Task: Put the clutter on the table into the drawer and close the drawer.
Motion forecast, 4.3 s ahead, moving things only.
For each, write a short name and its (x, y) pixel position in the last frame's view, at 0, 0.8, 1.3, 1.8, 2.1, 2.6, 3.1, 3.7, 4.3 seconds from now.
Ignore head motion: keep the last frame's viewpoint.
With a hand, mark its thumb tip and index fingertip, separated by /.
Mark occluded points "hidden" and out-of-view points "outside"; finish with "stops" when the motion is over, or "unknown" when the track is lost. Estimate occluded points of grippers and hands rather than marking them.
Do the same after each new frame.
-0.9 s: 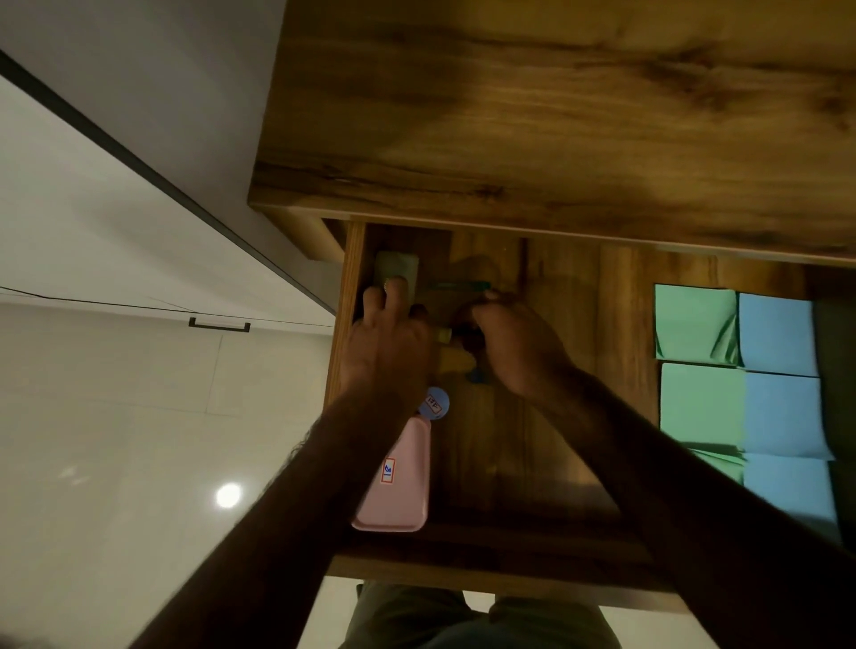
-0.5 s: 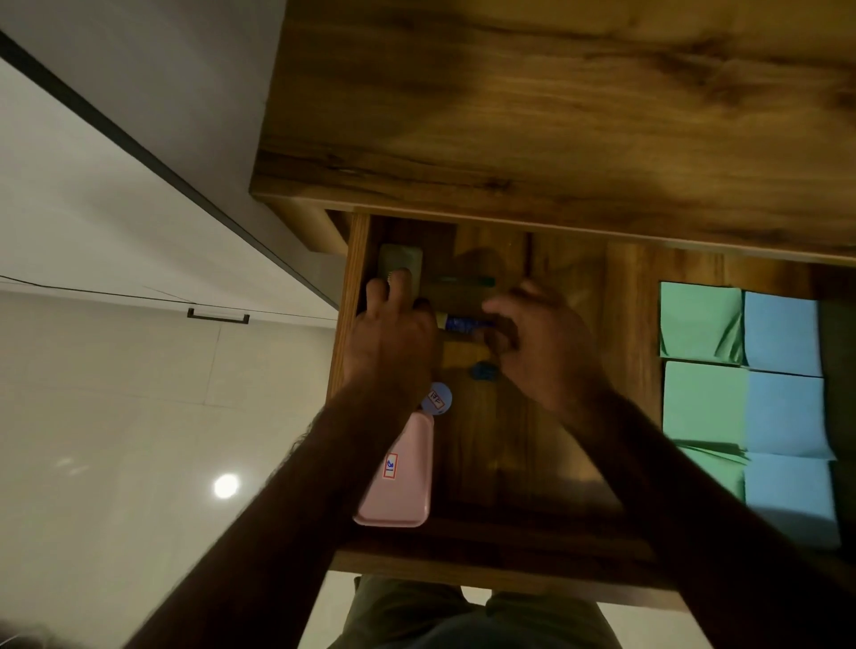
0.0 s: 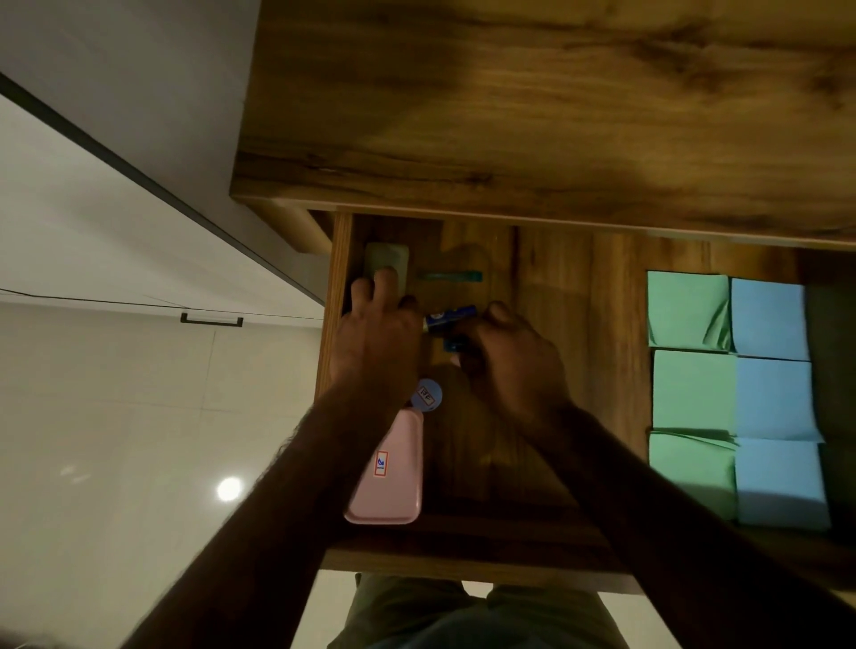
wooden drawer: (575, 399) (575, 399) (575, 399) (575, 399) (575, 399) (585, 391) (581, 345) (571, 282) (562, 270)
left hand: (412, 339)/(413, 304) (413, 338)/(412, 304) (452, 409)/(453, 354) (564, 535)/(560, 533) (518, 568)/(533, 589) (519, 579)/(534, 601) (513, 496)/(536, 523) (525, 338)/(534, 371) (523, 237)/(536, 266)
right hand: (455, 357)/(454, 333) (443, 409)/(436, 375) (597, 457)/(575, 410) (698, 542)/(680, 513) (727, 587)/(716, 567) (737, 610)/(697, 600) (731, 528)/(693, 528) (730, 365)/(694, 374) (727, 271)/(700, 278)

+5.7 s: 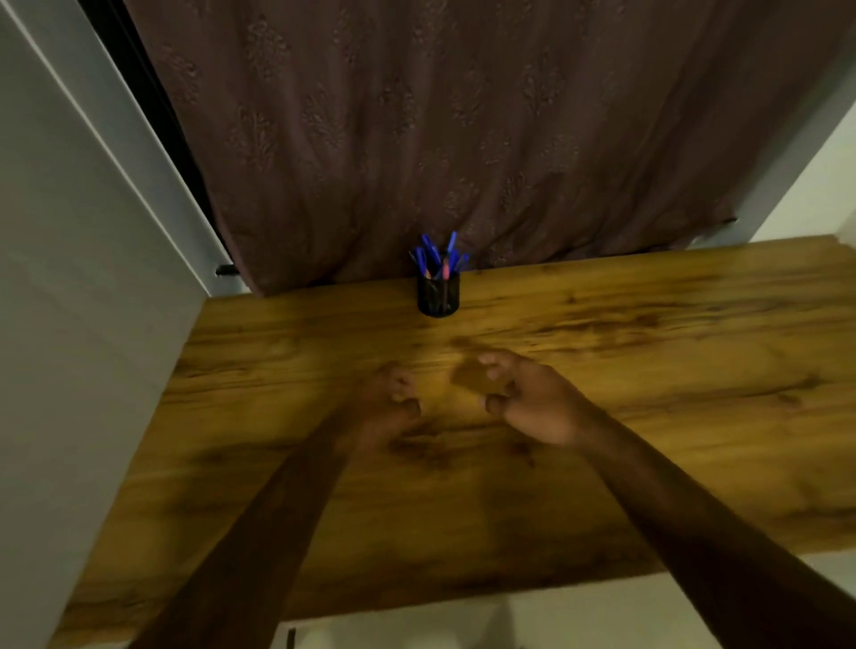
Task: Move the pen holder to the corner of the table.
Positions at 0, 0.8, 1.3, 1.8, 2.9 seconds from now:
black pen holder with pens: (439, 288) (439, 288) (443, 283) (571, 270) (831, 250)
left hand: (423, 403)/(420, 384) (434, 312)/(401, 280) (449, 305)/(433, 276) (575, 293)/(564, 260) (839, 268)/(821, 241)
right hand: (478, 398)/(476, 355) (448, 314)/(469, 277) (452, 280)/(439, 279) (579, 283)/(582, 261) (843, 263)/(845, 241)

